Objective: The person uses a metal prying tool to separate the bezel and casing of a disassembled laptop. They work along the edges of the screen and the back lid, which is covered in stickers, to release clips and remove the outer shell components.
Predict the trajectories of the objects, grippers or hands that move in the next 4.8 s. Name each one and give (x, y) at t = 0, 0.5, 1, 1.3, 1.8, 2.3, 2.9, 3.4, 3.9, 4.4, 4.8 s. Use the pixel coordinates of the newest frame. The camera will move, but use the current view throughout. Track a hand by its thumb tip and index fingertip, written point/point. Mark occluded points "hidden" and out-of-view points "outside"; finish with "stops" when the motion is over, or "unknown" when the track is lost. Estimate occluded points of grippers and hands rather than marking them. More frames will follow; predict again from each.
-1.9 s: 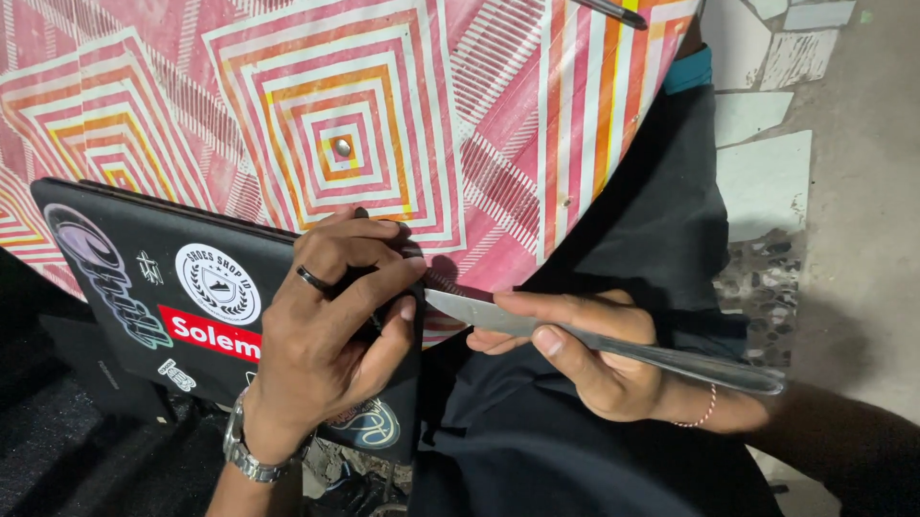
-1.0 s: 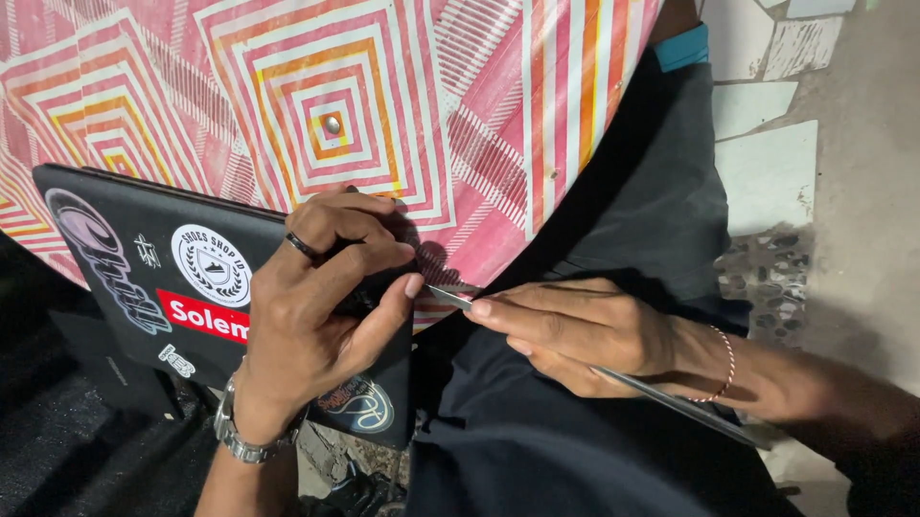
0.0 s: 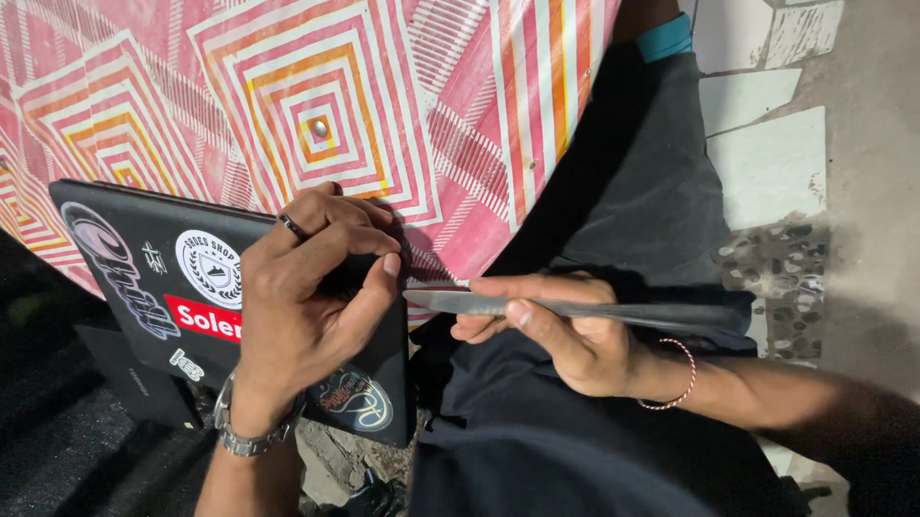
black Toshiba laptop with stickers: (244, 304) (251, 302) (242, 302) (240, 303) (240, 313) (254, 320) (250, 320) (248, 326) (245, 329) (234, 336) (213, 342)
metal table knife: (568, 309) (603, 293) (581, 296) (566, 318) (548, 348) (547, 379) (554, 357) (564, 357) (557, 392) (567, 358) (561, 340)
left hand: (394, 248)/(392, 252) (398, 276)/(384, 232) (408, 283)/(383, 245) (392, 278)/(384, 249) (385, 265)/(388, 252) (404, 246)/(395, 254) (395, 246)/(392, 256) (406, 260)/(392, 258) (408, 259)/(392, 262) (406, 261)/(387, 267) (361, 241)/(347, 231)
right hand: (514, 310)/(470, 287) (528, 288)/(494, 257) (514, 285)/(470, 263) (507, 304)/(468, 272) (493, 328)/(460, 289) (491, 332)/(466, 300) (505, 347)/(462, 303) (502, 341)/(461, 303) (493, 350)/(462, 313) (499, 339)/(455, 301) (494, 331)/(452, 290)

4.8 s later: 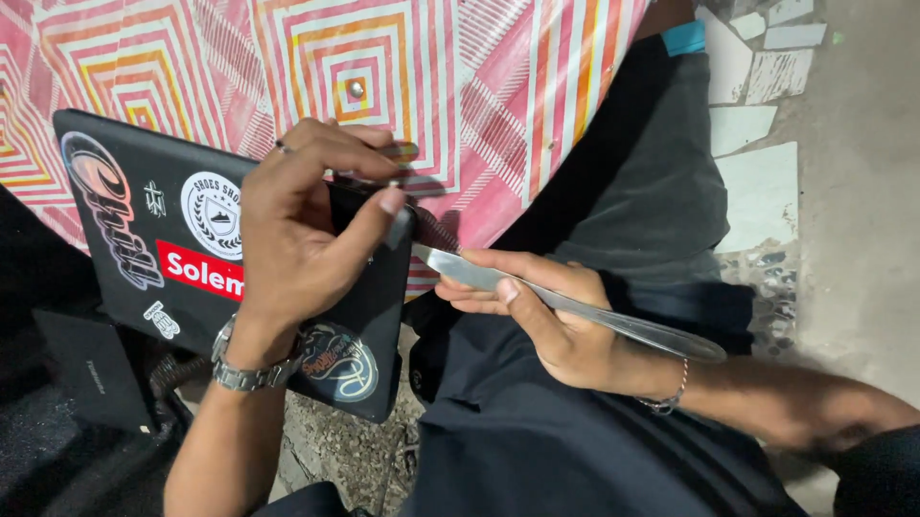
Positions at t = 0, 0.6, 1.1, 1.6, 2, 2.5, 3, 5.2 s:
black Toshiba laptop with stickers: (244, 258) (284, 261) (275, 262) (233, 288) outside (80, 228) (212, 221) (211, 195)
metal table knife: (563, 302) (556, 312) (587, 272) (476, 305) (451, 233) (486, 68) (491, 180) hidden
left hand: (396, 187)/(384, 176) (87, 204)/(50, 193) (82, 206)/(63, 203) (77, 178)/(68, 202) outside (28, 393)/(48, 342) (223, 346)/(193, 334) (340, 283)/(281, 272)
right hand: (505, 286)/(465, 252) (499, 290)/(474, 256) (528, 255)/(511, 191) (418, 285)/(436, 290) (335, 206)/(425, 218) (357, 68)/(470, 170) (434, 258)/(488, 224) unknown

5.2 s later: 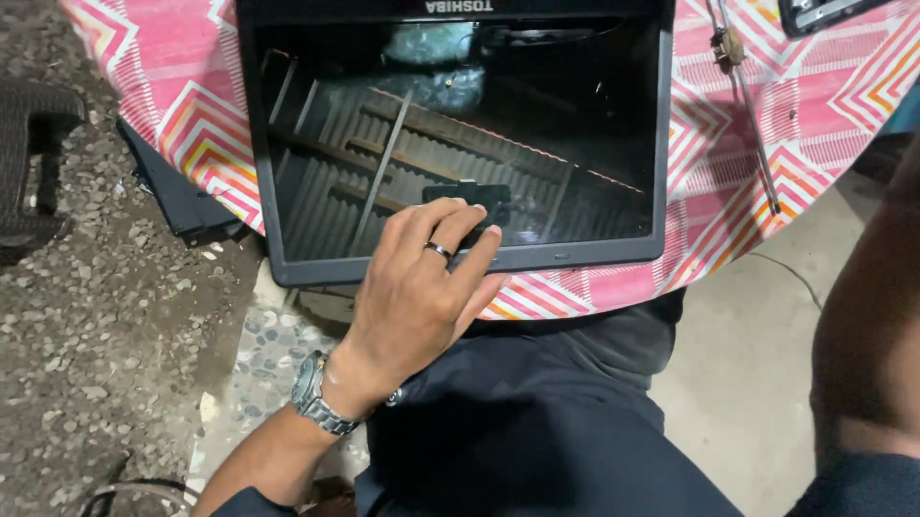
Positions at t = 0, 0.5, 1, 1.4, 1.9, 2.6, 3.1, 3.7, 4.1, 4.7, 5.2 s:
black Toshiba laptop with stickers: (460, 122) (483, 89) (489, 84) (479, 81) (464, 68) (469, 93) (460, 102) (448, 102) (446, 98) (448, 97) (426, 98)
metal table knife: hidden (807, 263) (758, 268) (776, 263) (774, 178) (574, 206) (519, 181) (501, 174) (512, 177) (454, 174) (449, 178)
left hand: (506, 274)/(490, 236) (590, 253)/(572, 226) (579, 259)/(548, 238) (581, 261)/(545, 236) (557, 282)/(528, 255) (381, 287)/(322, 250) (385, 292)/(316, 245) (382, 295)/(310, 247) (381, 292)/(304, 249) (384, 295)/(308, 246) (299, 294)/(293, 247)

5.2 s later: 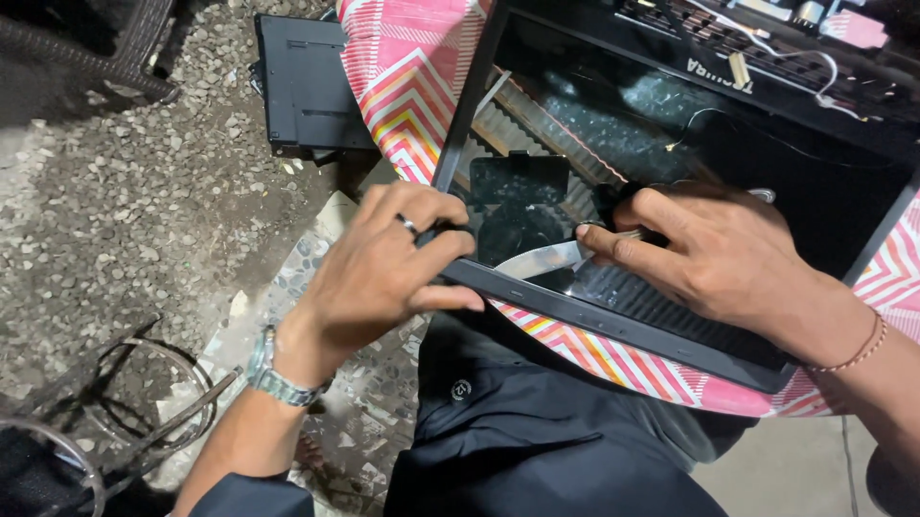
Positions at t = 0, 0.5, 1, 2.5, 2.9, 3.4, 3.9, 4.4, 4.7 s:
black Toshiba laptop with stickers: (683, 169) (686, 171) (677, 169) (653, 167) (654, 167) (665, 166) stops
metal table knife: (632, 236) (628, 229) (597, 222) (584, 223) (583, 227) (585, 226) stops
left hand: (478, 310)/(464, 248) (475, 293)/(440, 250) (484, 299)/(452, 212) (498, 294)/(412, 212) (403, 252)/(401, 214) (426, 256)/(427, 231) (435, 263)/(434, 236) stops
right hand: (623, 252)/(590, 231) (604, 251)/(588, 217) (584, 235)/(565, 217) (542, 240)/(573, 225) (543, 240)/(549, 206) (541, 237)/(553, 208) (541, 237)/(579, 237) (549, 245)/(582, 235) (539, 250)/(585, 235)

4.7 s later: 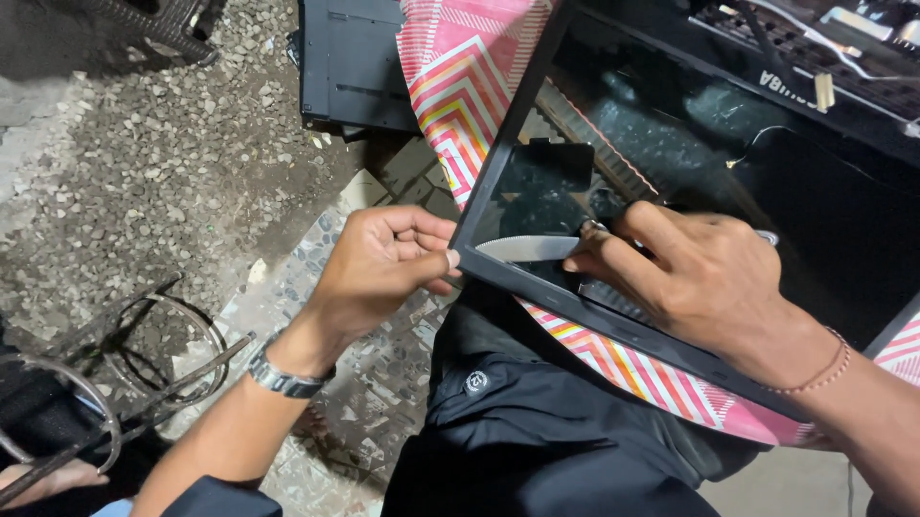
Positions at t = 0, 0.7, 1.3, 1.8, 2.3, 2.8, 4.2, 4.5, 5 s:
black Toshiba laptop with stickers: (716, 184) (717, 183) (710, 180) (715, 182) (723, 175) (732, 174) (774, 146) stops
metal table knife: (622, 246) (652, 251) (618, 252) (623, 243) (653, 213) (638, 223) (713, 132) (706, 124) (699, 121)
left hand: (458, 263)/(462, 239) (459, 259)/(462, 237) (458, 262)/(467, 230) (456, 265)/(466, 230) (475, 246)/(462, 201) (488, 214)/(473, 192) (550, 99)/(526, 43) (555, 64)/outside (544, 34)/outside
right hand: (569, 258)/(619, 248) (619, 256)/(642, 234) (579, 257)/(614, 244) (578, 250)/(625, 244) (615, 213)/(661, 212) (591, 226)/(644, 231) (718, 168)/(693, 111) (710, 158)/(685, 104) (702, 159)/(681, 105)

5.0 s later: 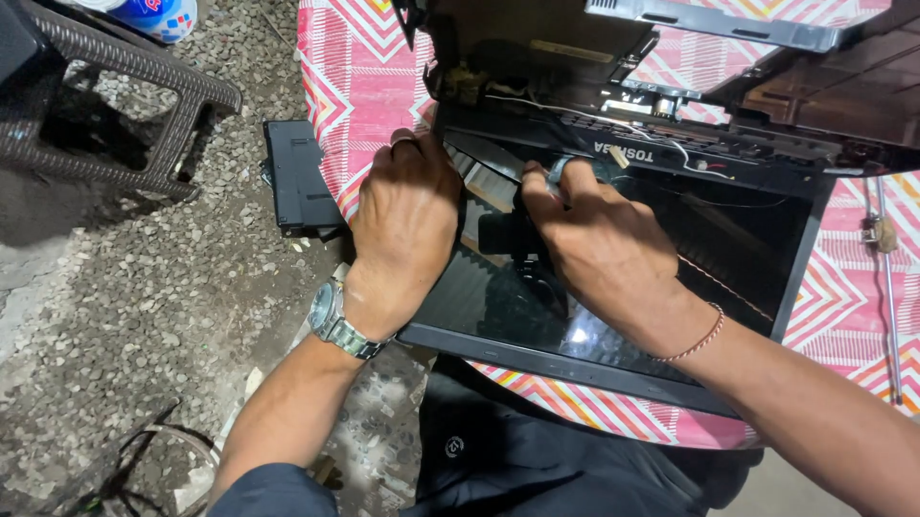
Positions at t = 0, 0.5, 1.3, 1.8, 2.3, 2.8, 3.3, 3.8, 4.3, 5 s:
black Toshiba laptop with stickers: (625, 187) (614, 188) (620, 168) stops
metal table knife: (553, 187) (562, 186) (868, 356) (880, 345) (880, 345) (882, 341) (894, 348) outside outside (848, 353)
left hand: (418, 150)/(418, 114) (436, 181)/(434, 104) (695, 260)/(665, 243) (805, 270)/(836, 188) (817, 270)/(838, 190) (815, 268)/(838, 185) (831, 272)/(876, 183) (750, 289)/(725, 240) (683, 286)/(616, 276) (687, 305)/(686, 245)
right hand: (566, 214)/(537, 178) (583, 212)/(553, 178) (879, 343)/(880, 325) (877, 340)/(897, 326) (875, 339)/(903, 327) (874, 337)/(898, 325) (887, 339)/(911, 328) outside outside outside

